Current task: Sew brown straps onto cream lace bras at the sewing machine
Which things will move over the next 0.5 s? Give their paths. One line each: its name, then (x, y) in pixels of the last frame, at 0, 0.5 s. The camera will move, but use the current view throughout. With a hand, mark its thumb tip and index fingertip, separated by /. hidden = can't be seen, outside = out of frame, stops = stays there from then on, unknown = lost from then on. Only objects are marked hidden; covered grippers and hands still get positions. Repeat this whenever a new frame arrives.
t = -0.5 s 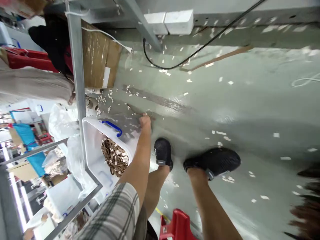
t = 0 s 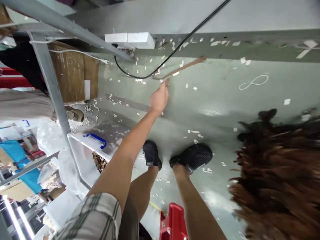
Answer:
long brown strap: (181, 69) (160, 131)
left hand: (165, 89)/(164, 83) (158, 128)/(158, 132)

